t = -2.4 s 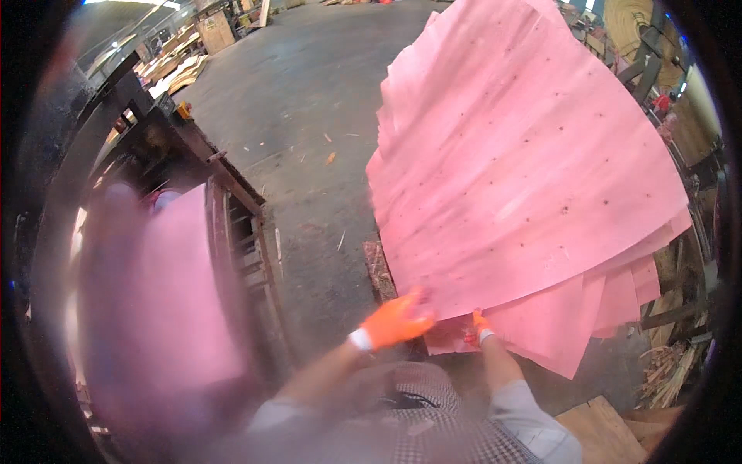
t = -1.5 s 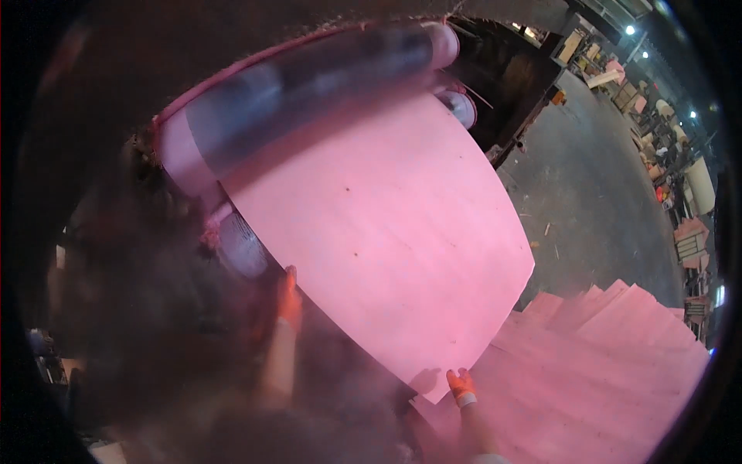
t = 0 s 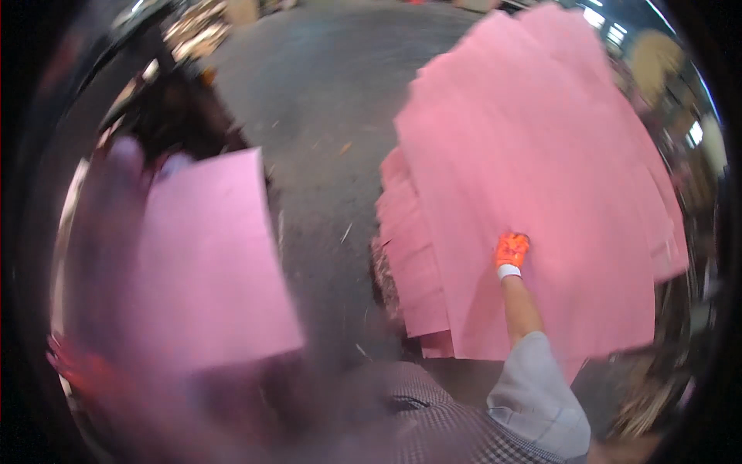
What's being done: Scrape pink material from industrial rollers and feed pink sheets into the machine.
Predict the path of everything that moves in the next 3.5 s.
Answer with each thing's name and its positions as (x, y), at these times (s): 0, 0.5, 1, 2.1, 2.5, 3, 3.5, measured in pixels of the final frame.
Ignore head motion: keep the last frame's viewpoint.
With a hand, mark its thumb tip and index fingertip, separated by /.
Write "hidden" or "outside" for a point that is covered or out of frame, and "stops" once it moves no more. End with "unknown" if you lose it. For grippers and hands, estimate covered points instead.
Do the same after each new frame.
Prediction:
pink veneer sheet: (533, 191) (405, 208) (405, 208) hidden hidden hidden hidden
pink veneer sheet: (209, 267) (205, 297) (189, 284) (513, 217) (500, 208) stops
left hand: (64, 352)/(47, 335) (206, 386)/(209, 393) (216, 354)/(221, 346) (353, 335)/(346, 310) (232, 359)/(220, 351) (238, 419)/(217, 410) (238, 420)/(226, 408)
right hand: (494, 240)/(497, 240) (356, 323)/(361, 310) (299, 340)/(305, 317) (431, 339)/(447, 327) (462, 269)/(467, 262) (357, 310)/(364, 300) (371, 331)/(384, 325)

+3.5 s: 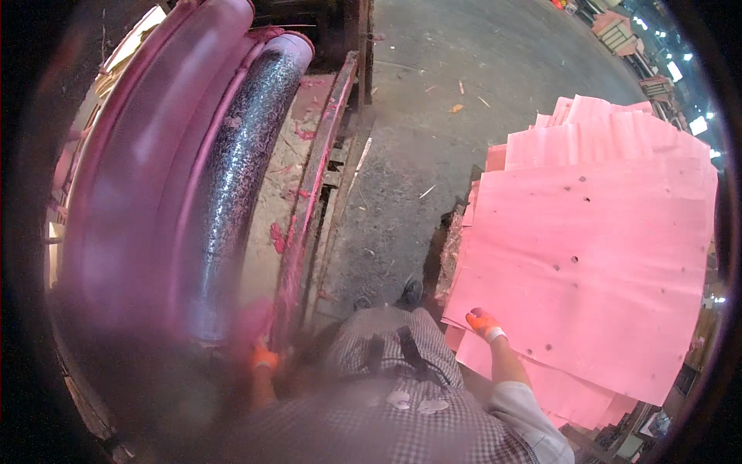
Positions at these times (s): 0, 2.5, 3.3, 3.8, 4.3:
glue-covered scraper: (253, 325) outside (130, 50) (129, 156) outside
left hand: (277, 354)/(262, 336) (293, 296)/(308, 310) (297, 294)/(312, 311) (304, 294)/(316, 311) (294, 299)/(304, 312)
right hand: (467, 316)/(472, 312) outside (156, 29)/(156, 24) (152, 125)/(148, 124) outside

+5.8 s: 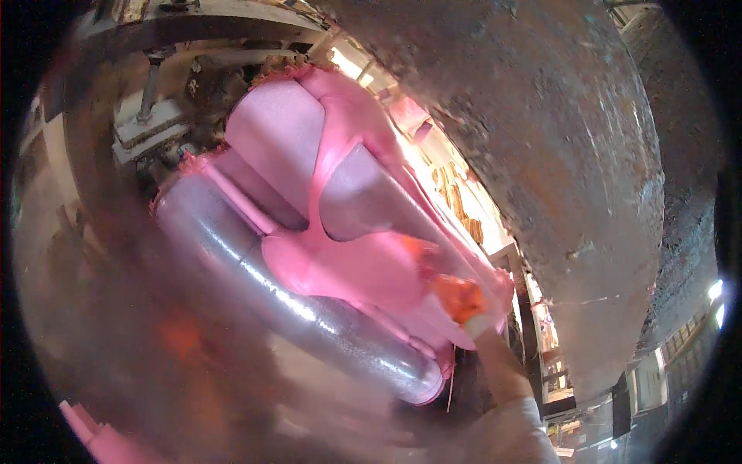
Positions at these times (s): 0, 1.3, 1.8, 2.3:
glue-covered scraper: (415, 264) (358, 174) (425, 351) (364, 361)
left hand: (174, 305)/(155, 305) (166, 320)/(150, 316) (188, 315)/(170, 300) (179, 323)/(185, 331)
right hand: (449, 295)/(441, 281) (377, 210)/(370, 198) (434, 375)/(439, 361) (361, 402)/(365, 395)

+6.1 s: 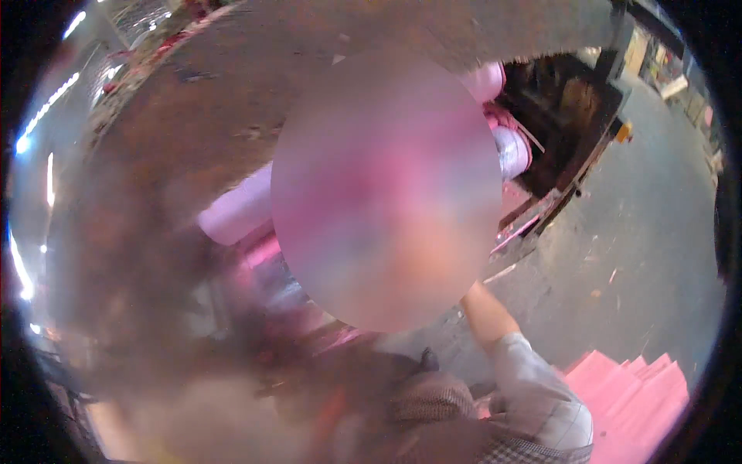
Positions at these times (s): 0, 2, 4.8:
left hand: (338, 394)/(341, 391) (398, 424)/(404, 417) outside
right hand: (411, 230)/(410, 231) outside unknown

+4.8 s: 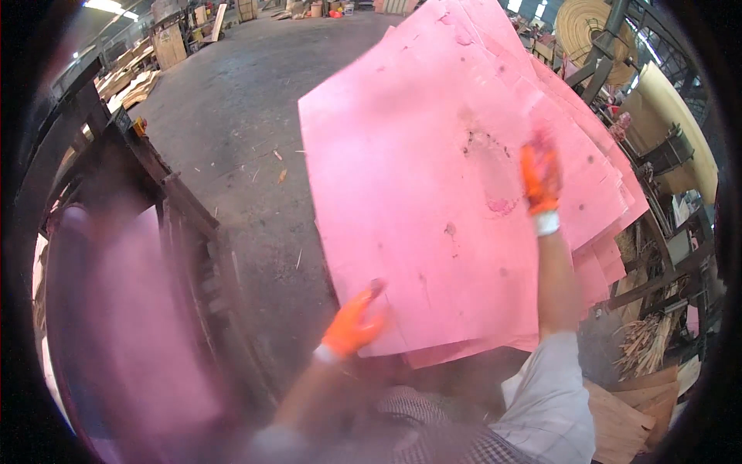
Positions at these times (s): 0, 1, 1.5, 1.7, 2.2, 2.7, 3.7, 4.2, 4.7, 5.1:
pink veneer sheet: (446, 197) (464, 178) (464, 178) (464, 178) hidden hidden hidden hidden hidden hidden
pink veneer sheet: (145, 325) (206, 332) (246, 278) (281, 203) (466, 168) (436, 180) (436, 180) hidden hidden hidden
pink veneer sheet: hidden hidden hidden hidden (254, 280) (237, 297) (238, 182) (492, 175) (484, 158) (484, 158)
pink veneer sheet: hidden hidden hidden hidden hidden hidden hidden (196, 272) (225, 301) (208, 344)
left hand: (375, 313)/(371, 286) (226, 415)/(227, 406) (284, 331)/(284, 322) (348, 247)/(344, 243) (470, 266)/(472, 246) (257, 377)/(242, 382) (323, 252)/(321, 244) (432, 270)/(431, 248) (257, 373)/(246, 370) (250, 414)/(251, 413)
right hand: (531, 164)/(531, 147) (351, 322)/(354, 311) (334, 339)/(332, 312) (351, 291)/(358, 274) (464, 257)/(466, 257) (420, 298)/(421, 302) (347, 307)/(354, 288) (542, 155)/(557, 141) (410, 282)/(413, 276) (353, 331)/(354, 324)

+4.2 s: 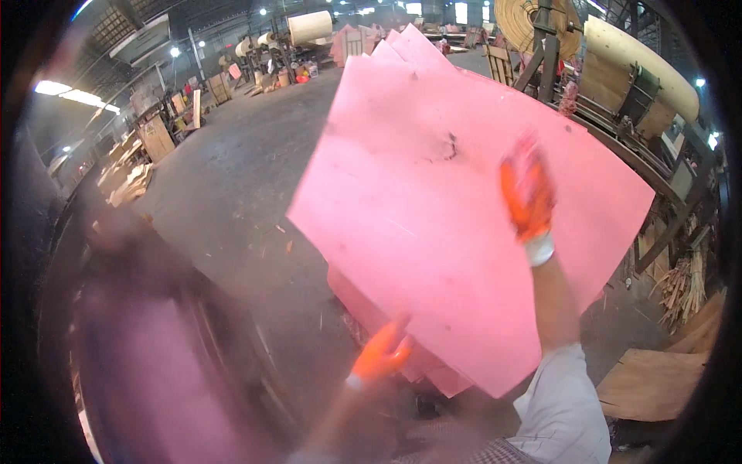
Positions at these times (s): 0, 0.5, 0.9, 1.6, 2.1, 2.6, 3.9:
pink veneer sheet: (464, 209) (462, 188) (462, 188) (462, 188) (462, 188) hidden hidden
pink veneer sheet: (156, 371) (189, 396) (196, 430) (207, 375) (407, 218) (436, 238) (441, 240)
pink veneer sheet: hidden hidden hidden hidden (186, 398) (203, 401) (270, 257)
left hand: (408, 343)/(403, 317) (249, 456)/(242, 453) outside (267, 410)/(262, 403) (471, 301)/(460, 273) (259, 438)/(244, 434) (370, 276)/(351, 259)
right hand: (502, 165)/(518, 137) (416, 343)/(420, 336) (357, 407)/(360, 399) (351, 399)/(353, 376) (425, 353)/(431, 348) (445, 382)/(450, 379) (434, 327)/(433, 315)

